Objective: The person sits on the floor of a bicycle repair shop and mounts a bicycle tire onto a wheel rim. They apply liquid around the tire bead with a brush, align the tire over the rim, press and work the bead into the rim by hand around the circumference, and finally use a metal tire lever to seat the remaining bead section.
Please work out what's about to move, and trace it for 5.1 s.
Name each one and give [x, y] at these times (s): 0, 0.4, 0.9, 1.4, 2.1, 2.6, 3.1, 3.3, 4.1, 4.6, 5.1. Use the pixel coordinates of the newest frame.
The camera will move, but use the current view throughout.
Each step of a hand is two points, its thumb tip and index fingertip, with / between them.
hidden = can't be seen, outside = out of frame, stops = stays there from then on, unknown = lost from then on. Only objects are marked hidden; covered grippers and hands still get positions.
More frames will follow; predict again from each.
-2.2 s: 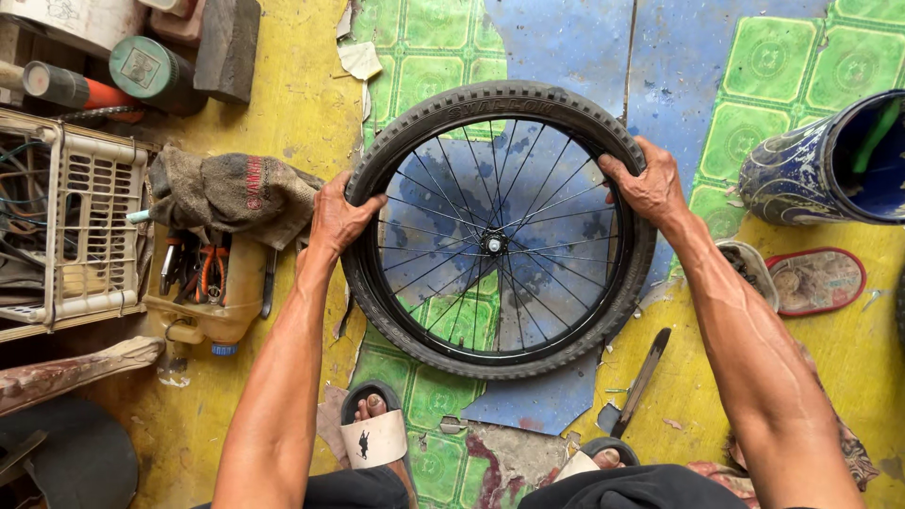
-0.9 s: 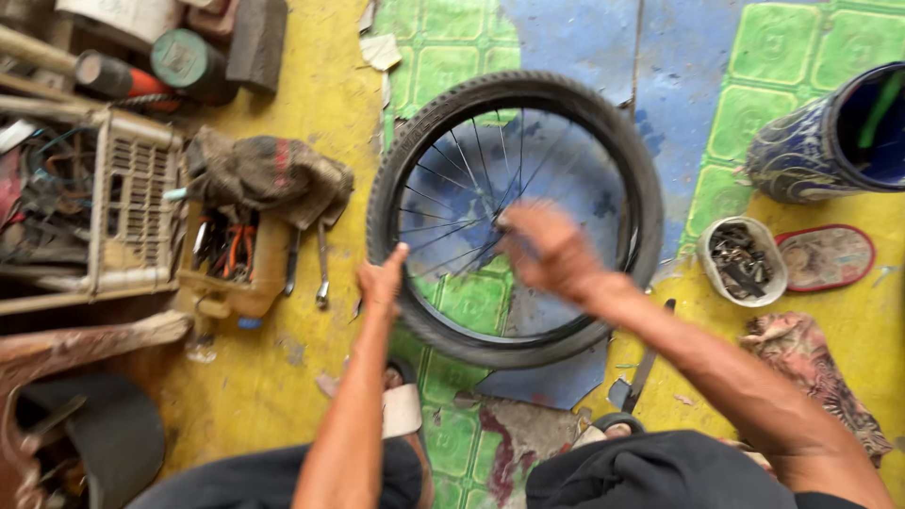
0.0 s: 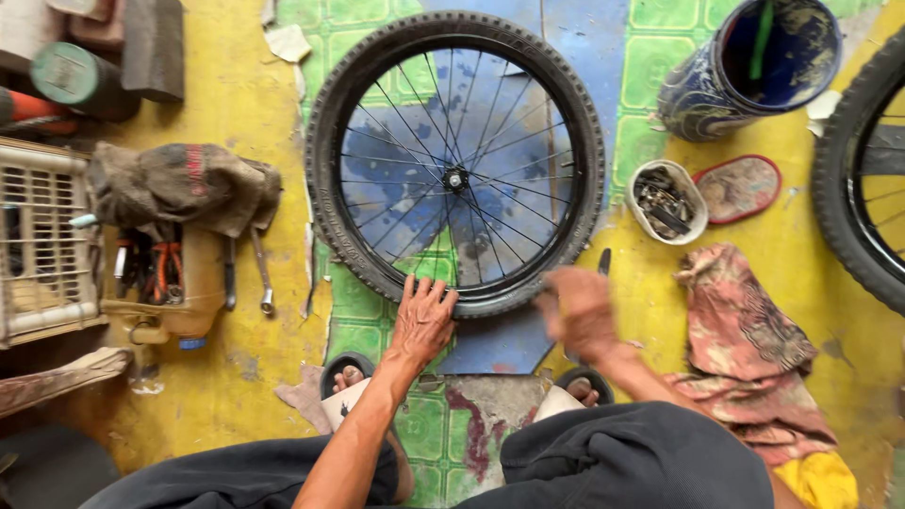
flat metal tire lever: [602, 276] [590, 302] outside [739, 52] [657, 253] [589, 252] [614, 312] [622, 285] stops
left hand: [453, 325]/[454, 295] [437, 240]/[411, 224] [347, 153]/[300, 160] [354, 169]/[339, 178] [358, 177]/[334, 173] [360, 191]/[338, 176] [356, 201]/[335, 188] [354, 194]/[333, 178] [356, 182]/[286, 185] [363, 153]/[326, 121] [566, 187]/[525, 144]
right hand: [543, 300]/[550, 278] [579, 312]/[596, 312] [896, 58]/[891, 53] [738, 39]/[729, 26] [695, 317]/[642, 229] [614, 298]/[602, 251] [624, 313]/[635, 312] [604, 274]/[609, 253] [565, 225]/[595, 217] [566, 108]/[582, 102] [573, 128]/[584, 128]

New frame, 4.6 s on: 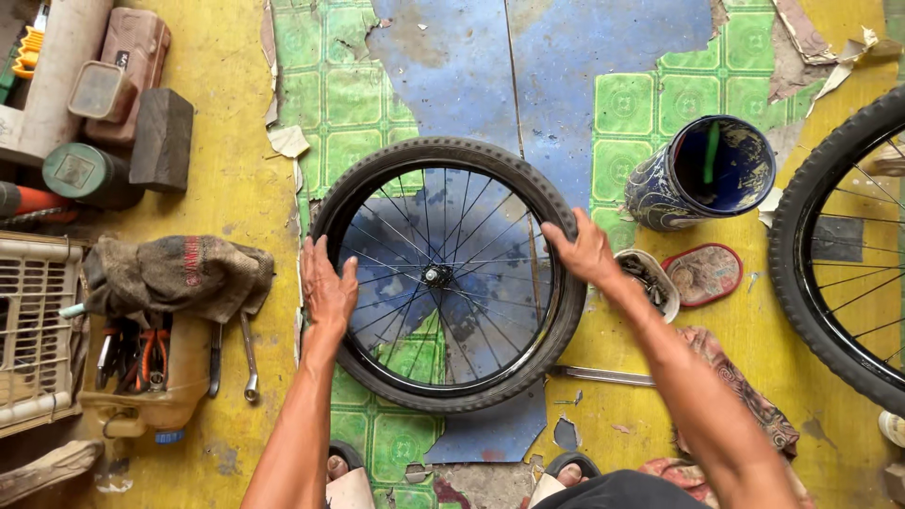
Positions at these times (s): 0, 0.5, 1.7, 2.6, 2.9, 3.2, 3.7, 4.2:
black bicycle wheel with tire: [441, 276] [438, 274] [432, 281] [429, 289] [429, 290] [430, 293] [434, 289] [431, 282]
flat metal tire lever: [611, 376] [611, 376] [611, 376] [611, 376] [611, 376] [595, 380] [623, 380] [605, 354]
left hand: [354, 257]/[320, 230] [545, 292]/[506, 251] [525, 324]/[505, 296] [517, 342]/[498, 319] [515, 346]/[494, 325] [510, 345]/[499, 320] [317, 266]/[285, 258] [318, 273]/[285, 262]
right hand: [541, 221]/[556, 213] [548, 239]/[558, 237] [555, 250]/[552, 248] [538, 260]/[555, 222] [590, 358]/[594, 336] [596, 390]/[599, 375] [622, 388]/[630, 387] [599, 367]/[609, 354]

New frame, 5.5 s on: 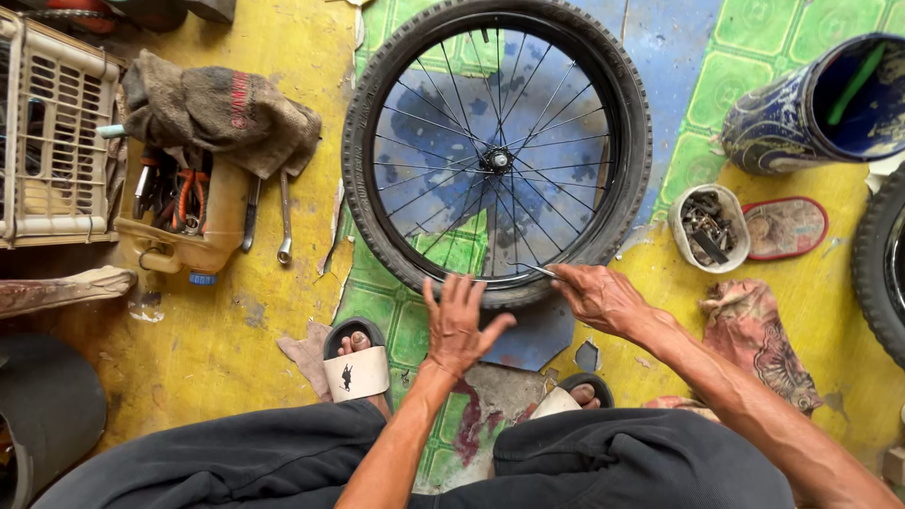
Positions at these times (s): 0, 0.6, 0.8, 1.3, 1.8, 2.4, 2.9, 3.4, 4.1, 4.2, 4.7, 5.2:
black bicycle wheel with tire: [498, 157] [491, 165] [490, 165] [493, 164] [494, 158] [500, 160] [500, 159] [501, 159] [501, 164] [502, 167] [505, 164] [515, 172]
flat metal tire lever: [573, 283] [577, 266] [564, 267] [552, 254] [551, 237] [543, 226] [533, 213] [545, 207] [529, 203] [527, 208] [536, 273] [551, 319]
left hand: [509, 317]/[478, 276] [483, 318]/[487, 290] [487, 316]/[492, 288] [436, 280]/[404, 291] [468, 282]/[453, 288] [482, 292]/[477, 286] [486, 288]/[484, 285] [502, 286]/[496, 285] [508, 286]/[503, 287] [504, 287]/[496, 289] [453, 273]/[458, 286] [422, 263]/[434, 268]
right hand: [557, 285]/[550, 267] [543, 269]/[551, 263] [542, 275]/[549, 272] [529, 266]/[550, 264] [537, 261]/[556, 255] [535, 261]/[553, 253] [531, 253]/[553, 242] [543, 254]/[561, 236] [530, 270]/[564, 239] [526, 271]/[561, 243] [543, 285]/[549, 286] [547, 325]/[535, 302]

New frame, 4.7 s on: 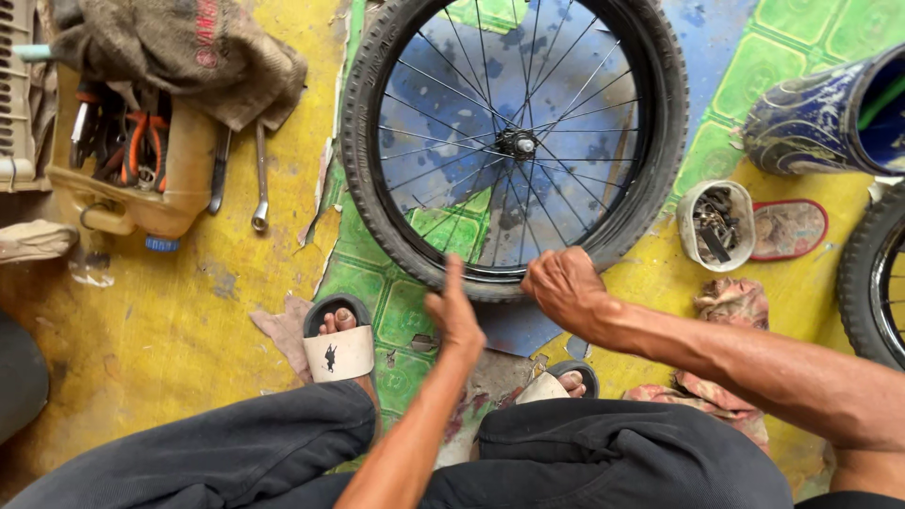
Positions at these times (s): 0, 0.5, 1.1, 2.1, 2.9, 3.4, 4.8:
flat metal tire lever: [563, 281] [568, 324] [545, 335] [603, 293] [603, 293] [604, 255] [550, 233]
left hand: [453, 258]/[454, 270] [420, 246]/[430, 250] [442, 236]/[439, 243] [405, 186]/[364, 185] [402, 210]/[382, 219] [506, 312]/[495, 266] [492, 307]/[478, 260]
right hand: [548, 278]/[554, 280] [549, 320]/[536, 294] [539, 342]/[536, 306] [591, 296]/[598, 271] [586, 290]/[594, 263] [562, 265]/[580, 256] [524, 262]/[523, 252]

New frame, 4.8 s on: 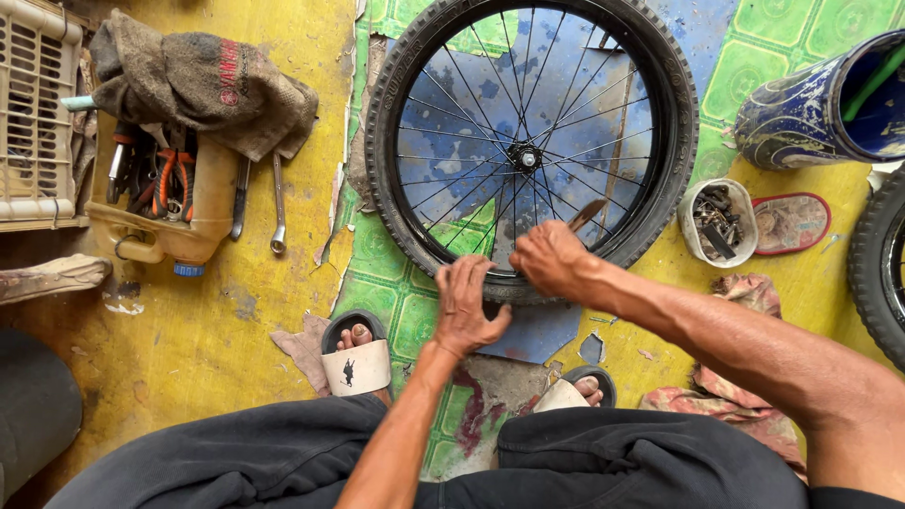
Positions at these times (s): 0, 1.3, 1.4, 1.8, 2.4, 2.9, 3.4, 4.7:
black bicycle wheel with tire: [527, 154] [528, 153] [528, 155] [527, 154] [521, 159] [523, 168] stops
flat metal tire lever: [559, 238] [564, 220] [550, 225] [554, 280] [573, 304] [543, 327] [532, 341] [552, 336]
left hand: [507, 313]/[491, 268] [498, 308]/[503, 277] [502, 313]/[505, 279] [514, 303]/[507, 274] [475, 201]/[467, 181] [488, 199]/[465, 192] stops
right hand: [535, 266]/[534, 258] [542, 250]/[554, 247] [545, 246]/[546, 247] [539, 295]/[545, 287] [548, 303]/[549, 283] [537, 330]/[526, 302] [526, 349]/[529, 311] [545, 342]/[529, 311]

